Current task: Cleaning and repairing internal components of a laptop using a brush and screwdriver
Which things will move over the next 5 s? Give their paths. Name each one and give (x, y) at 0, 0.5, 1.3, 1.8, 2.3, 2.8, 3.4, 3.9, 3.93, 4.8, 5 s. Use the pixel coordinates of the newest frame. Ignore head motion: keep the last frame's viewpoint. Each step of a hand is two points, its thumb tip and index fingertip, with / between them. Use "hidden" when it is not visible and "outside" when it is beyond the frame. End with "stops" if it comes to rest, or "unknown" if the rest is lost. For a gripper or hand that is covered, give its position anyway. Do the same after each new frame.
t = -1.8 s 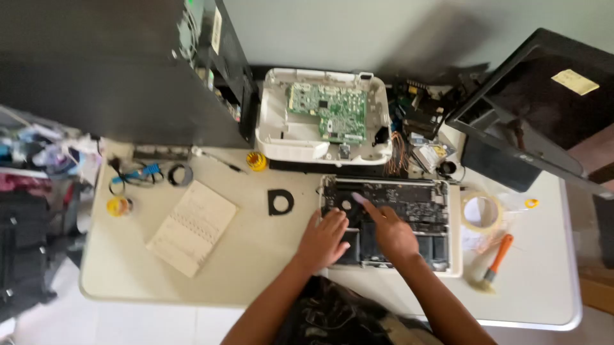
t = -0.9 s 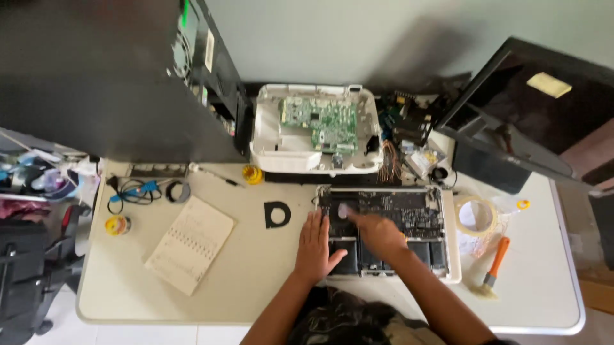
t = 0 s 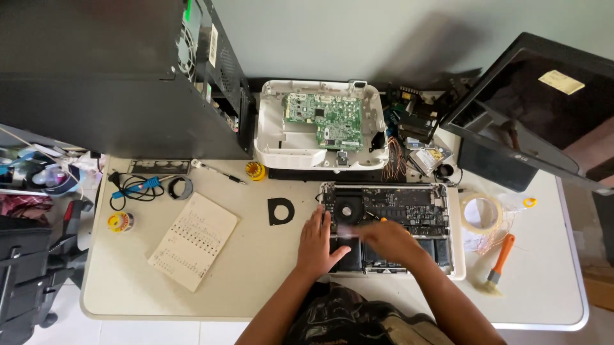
purple toothbrush: (346, 231) (352, 230) (370, 229) (373, 236) (368, 232) (365, 222) (366, 237) (331, 236) (334, 235) (356, 236) (350, 234)
left hand: (349, 248)/(329, 212) (350, 248)/(330, 212) (352, 268)/(339, 228) (365, 275)/(366, 263) (362, 272)/(364, 270) (367, 267)/(366, 262) (357, 278)/(365, 261) (362, 289)/(364, 261) (361, 287)/(364, 261) (354, 285)/(365, 261) (353, 291)/(364, 261)
right hand: (361, 239)/(353, 239) (372, 244)/(365, 240) (386, 243)/(375, 230) (392, 252)/(379, 236) (387, 243)/(372, 232) (382, 236)/(364, 219) (388, 246)/(372, 238) (354, 240)/(330, 234) (358, 240)/(337, 234) (375, 241)/(359, 233) (371, 243)/(355, 233)

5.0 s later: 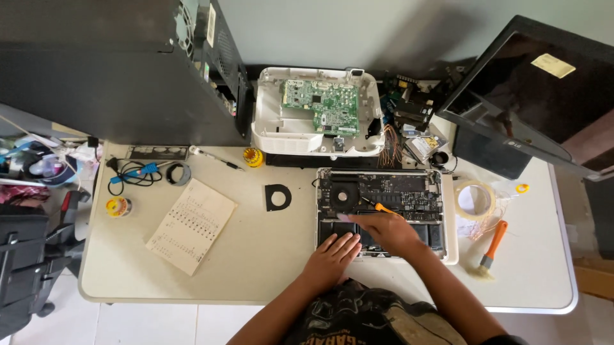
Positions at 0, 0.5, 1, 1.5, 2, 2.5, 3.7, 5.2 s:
purple toothbrush: (345, 218) (348, 213) (336, 222) (362, 206) (346, 214) (390, 202) (408, 208) (398, 208)
small orange screwdriver: (383, 209) (383, 209) (383, 209) (383, 209) (383, 209) (402, 198) (409, 199) (413, 186)
right hand: (366, 226)/(350, 216) (368, 222)/(348, 209) (360, 241)/(334, 222) (388, 224)/(363, 199) (368, 232)/(346, 211) (407, 215)/(390, 199) (424, 225)/(412, 207) (409, 223)/(397, 205)

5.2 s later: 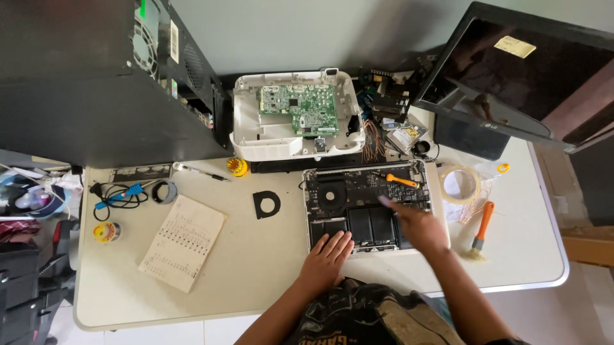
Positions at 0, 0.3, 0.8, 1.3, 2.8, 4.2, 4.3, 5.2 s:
purple toothbrush: (386, 201) (327, 214) (327, 215) (400, 201) (381, 199) (398, 202) (386, 201) (324, 213)
left hand: (341, 274)/(352, 243) (343, 273)/(352, 243) (344, 273)/(352, 243) (348, 251)/(354, 240) (348, 249)/(354, 240) (336, 246)/(305, 217) (335, 246)/(304, 216) (337, 257)/(302, 215)
right hand: (398, 214)/(385, 198) (345, 227)/(324, 213) (354, 230)/(326, 214) (413, 214)/(399, 197) (396, 209)/(378, 194) (413, 212)/(400, 200) (400, 213)/(385, 201) (346, 222)/(327, 216)

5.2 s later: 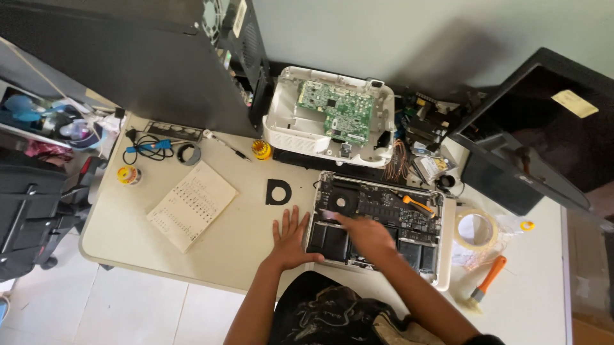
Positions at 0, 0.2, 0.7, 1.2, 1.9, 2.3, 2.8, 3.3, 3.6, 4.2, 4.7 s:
purple toothbrush: (330, 215) (371, 216) (399, 223) (336, 219) (324, 221) (393, 219) (435, 234) (443, 227) (442, 225) (373, 224) (324, 222)
left hand: (330, 260)/(308, 211) (329, 261)/(308, 213) (331, 262)/(308, 213) (330, 259)/(309, 212) (332, 259)/(312, 214) (331, 259)/(312, 215) (330, 259)/(311, 216) (331, 259)/(311, 215) (327, 257)/(310, 214) (320, 242)/(312, 220) (311, 235)/(312, 217)
right hand: (348, 230)/(332, 219) (382, 233)/(371, 220) (406, 239)/(398, 222) (349, 230)/(336, 220) (338, 231)/(326, 221) (408, 237)/(397, 223) (454, 246)/(444, 232) (457, 246)/(451, 231) (457, 242)/(450, 225) (390, 236)/(381, 221) (346, 234)/(339, 221)

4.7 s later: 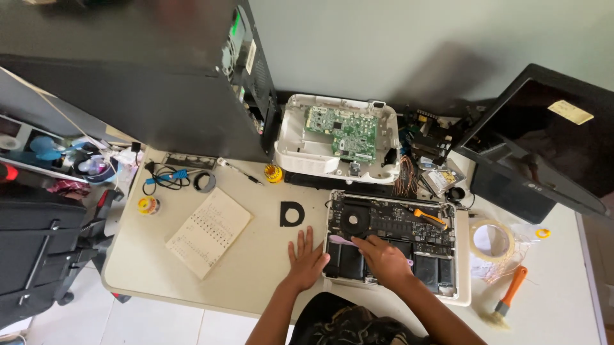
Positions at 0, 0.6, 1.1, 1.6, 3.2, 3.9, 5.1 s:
purple toothbrush: (340, 241) (338, 238) (337, 236) (337, 237) (340, 241) (338, 225) (334, 224)
left hand: (328, 254)/(327, 236) (327, 253)/(324, 234) (328, 252)/(324, 235) (327, 253)/(324, 234) (428, 319)/(418, 308) (331, 254)/(325, 253) (325, 248)/(327, 252)
right hand: (362, 252)/(354, 239) (358, 248)/(351, 236) (357, 248)/(350, 235) (357, 247)/(350, 235) (359, 250)/(351, 238) (352, 223)/(357, 223) (354, 232)/(344, 225)

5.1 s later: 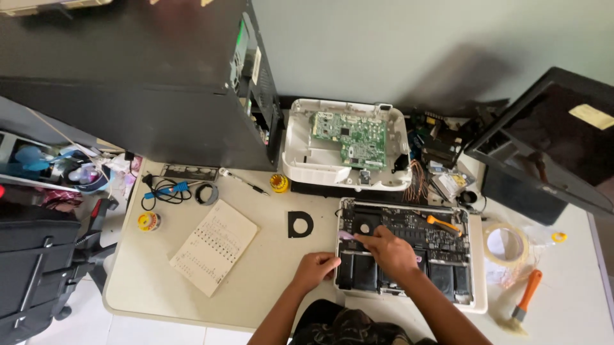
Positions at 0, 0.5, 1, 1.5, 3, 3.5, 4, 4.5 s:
purple toothbrush: (347, 236) (348, 233) (348, 239) (350, 247) (405, 218) stops
left hand: (339, 261)/(342, 265) (339, 261)/(341, 255) (339, 262)/(340, 255) (334, 252)/(337, 254) (342, 221)/(337, 218) (339, 222)/(337, 221) (346, 249)/(342, 238) outside
right hand: (368, 244)/(358, 236) (369, 248)/(360, 237) (367, 254)/(359, 243) (371, 262)/(362, 251) (423, 246)/(413, 230) (422, 243)/(413, 226) stops

